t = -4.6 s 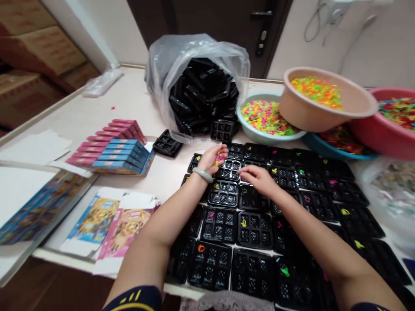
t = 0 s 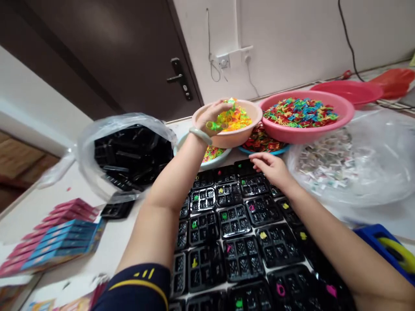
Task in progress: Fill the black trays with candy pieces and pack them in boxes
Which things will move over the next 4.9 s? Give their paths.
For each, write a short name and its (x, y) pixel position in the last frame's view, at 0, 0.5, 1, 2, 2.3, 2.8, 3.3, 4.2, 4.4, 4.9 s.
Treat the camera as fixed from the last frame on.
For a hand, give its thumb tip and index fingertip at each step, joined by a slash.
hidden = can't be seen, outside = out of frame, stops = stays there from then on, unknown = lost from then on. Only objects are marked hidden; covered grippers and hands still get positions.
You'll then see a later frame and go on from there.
handful of neon green, yellow and orange rings: (220, 116) (258, 191) (246, 188) (229, 195) (229, 197) (229, 195) (224, 196) (226, 197) stops
left hand: (234, 105)/(234, 103) (269, 183)/(268, 180) (257, 181)/(254, 178) (236, 186)/(237, 183) (238, 187)/(238, 184) (237, 188)/(237, 184) (231, 188)/(232, 184) (234, 189)/(235, 185) stops
right hand: (252, 160)/(248, 158) (267, 181)/(269, 178) (268, 182)/(266, 181) (261, 167)/(262, 167) (269, 172)/(269, 172) (262, 170)/(265, 170) (256, 167)/(257, 166) (254, 178)/(253, 180) (273, 163)/(272, 164) (266, 181)/(265, 181)

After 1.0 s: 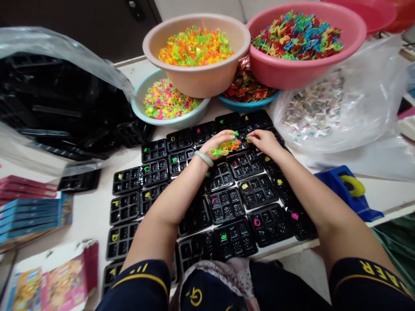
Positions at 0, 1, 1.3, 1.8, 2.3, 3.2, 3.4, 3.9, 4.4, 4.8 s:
handful of neon green, yellow and orange rings: (226, 147) (206, 155) (207, 157) (207, 156) (201, 157) (204, 158) (203, 157) (204, 159) (211, 162) (220, 161)
left hand: (237, 138)/(234, 135) (214, 145)/(215, 142) (216, 146)/(216, 143) (214, 147)/(215, 143) (208, 148)/(209, 144) (211, 149)/(213, 145) (210, 149)/(212, 145) (211, 150)/(213, 147) (219, 153)/(221, 149) (227, 151)/(228, 148)
right hand: (249, 138)/(246, 138) (242, 122)/(243, 123) (250, 128)/(250, 128) (243, 125)/(246, 126) (237, 123)/(238, 123) (234, 136)/(233, 139) (255, 118)/(254, 119) (247, 138)/(245, 138) (247, 143)/(248, 144) (242, 134)/(240, 133)

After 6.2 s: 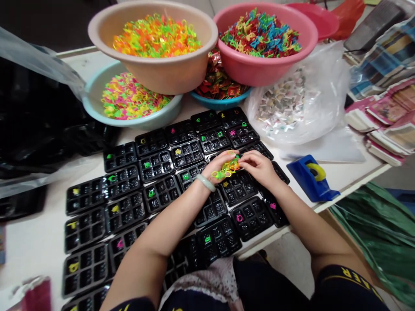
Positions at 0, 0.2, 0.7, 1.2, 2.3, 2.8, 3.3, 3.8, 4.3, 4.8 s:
handful of neon green, yellow and orange rings: (227, 168) (233, 168) (235, 171) (243, 180) (224, 200) (235, 199) (232, 198) (231, 201) (228, 203) (220, 191)
orange plastic ring: hidden (246, 161) (247, 155) (262, 148) stops
red-orange plastic ring: hidden hidden hidden hidden hidden (250, 183) (276, 166) stops
left hand: (237, 155)/(238, 153) (243, 154)/(244, 152) (243, 159)/(248, 157) (254, 166)/(258, 165) (235, 188)/(240, 183) (248, 182)/(251, 185) (243, 183)/(247, 185) (243, 188)/(250, 186) (236, 187)/(244, 189) (224, 178)/(235, 175)
right hand: (240, 164)/(240, 164) (252, 159)/(250, 160) (253, 157)/(250, 156) (258, 178)/(258, 175) (249, 177)/(244, 177) (253, 187)/(252, 186) (281, 167)/(280, 169) (292, 193)/(291, 194) (236, 188)/(234, 187) (233, 157)/(231, 157)

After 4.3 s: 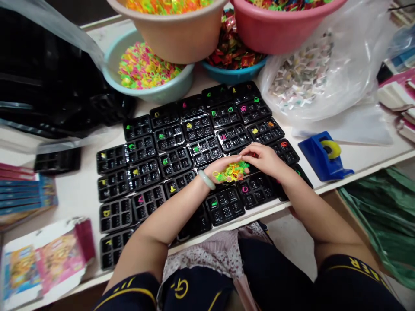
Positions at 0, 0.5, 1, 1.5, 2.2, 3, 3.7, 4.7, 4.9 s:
handful of neon green, yellow and orange rings: (231, 173) (225, 162) (216, 166) (200, 178) (201, 188) (212, 211) (219, 208) (197, 195) (199, 195)
green plastic ring: hidden hidden hidden hidden (264, 184) (258, 193) hidden hidden hidden
left hand: (241, 158)/(248, 161) (230, 149)/(241, 148) (222, 150)/(231, 152) (207, 162)/(217, 165) (207, 174)/(216, 175) (220, 192)/(234, 188) (226, 191)/(238, 191) (200, 175)/(213, 181) (202, 172)/(215, 180)
right hand: (241, 158)/(239, 158) (239, 130)/(238, 130) (225, 155)/(222, 155) (239, 162)/(238, 163) (266, 181)/(268, 183) (225, 200)/(230, 198) (237, 178)/(238, 178) (223, 171)/(222, 172) (204, 181)/(202, 179)

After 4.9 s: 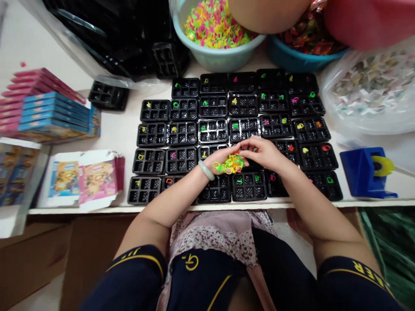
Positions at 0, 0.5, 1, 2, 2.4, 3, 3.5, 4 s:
handful of neon green, yellow and orange rings: (230, 164) (231, 158) (227, 149) (224, 141) (223, 131) (216, 123) (208, 119) (205, 119)
red-orange plastic ring: hidden hidden hidden (248, 114) (248, 109) (248, 103) stops
left hand: (239, 144)/(250, 155) (238, 140)/(247, 151) (232, 129)/(242, 140) (232, 125)/(239, 129) (229, 115)/(238, 116) (219, 106)/(228, 109) (211, 103)/(216, 103) (206, 104)/(213, 104)
right hand: (242, 152)/(239, 149) (243, 148)/(241, 148) (254, 124)/(254, 126) (246, 115)/(244, 112) (242, 103)/(240, 100) (249, 77)/(248, 77) (212, 111)/(209, 108) (208, 109)/(212, 108)

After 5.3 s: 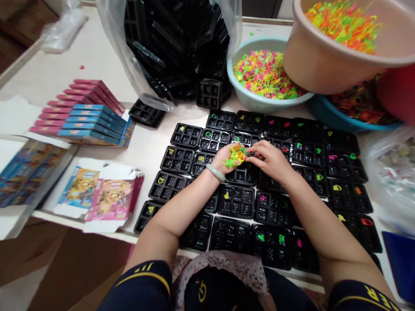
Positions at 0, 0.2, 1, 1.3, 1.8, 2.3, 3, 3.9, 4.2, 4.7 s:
handful of neon green, yellow and orange rings: (235, 156) (233, 157) (231, 156) (228, 159) (228, 165) (229, 189) (236, 207) (221, 225) (209, 235) (189, 236)
green plastic ring: hidden hidden hidden hidden hidden hidden hidden (247, 227) (249, 236) hidden
left hand: (239, 144)/(244, 146) (238, 145)/(243, 148) (234, 144)/(237, 147) (232, 147)/(235, 151) (234, 153)/(238, 157) (238, 174)/(247, 180) (247, 196)/(255, 201) (234, 210)/(244, 215) (221, 217)/(231, 223) (200, 218)/(215, 217)
right hand: (247, 157)/(243, 153) (246, 163)/(241, 156) (257, 143)/(255, 142) (256, 155)/(253, 155) (256, 163)/(255, 164) (242, 179)/(238, 179) (251, 200)/(253, 203) (248, 228)/(249, 230) (250, 240)/(249, 241) (207, 232)/(205, 230)

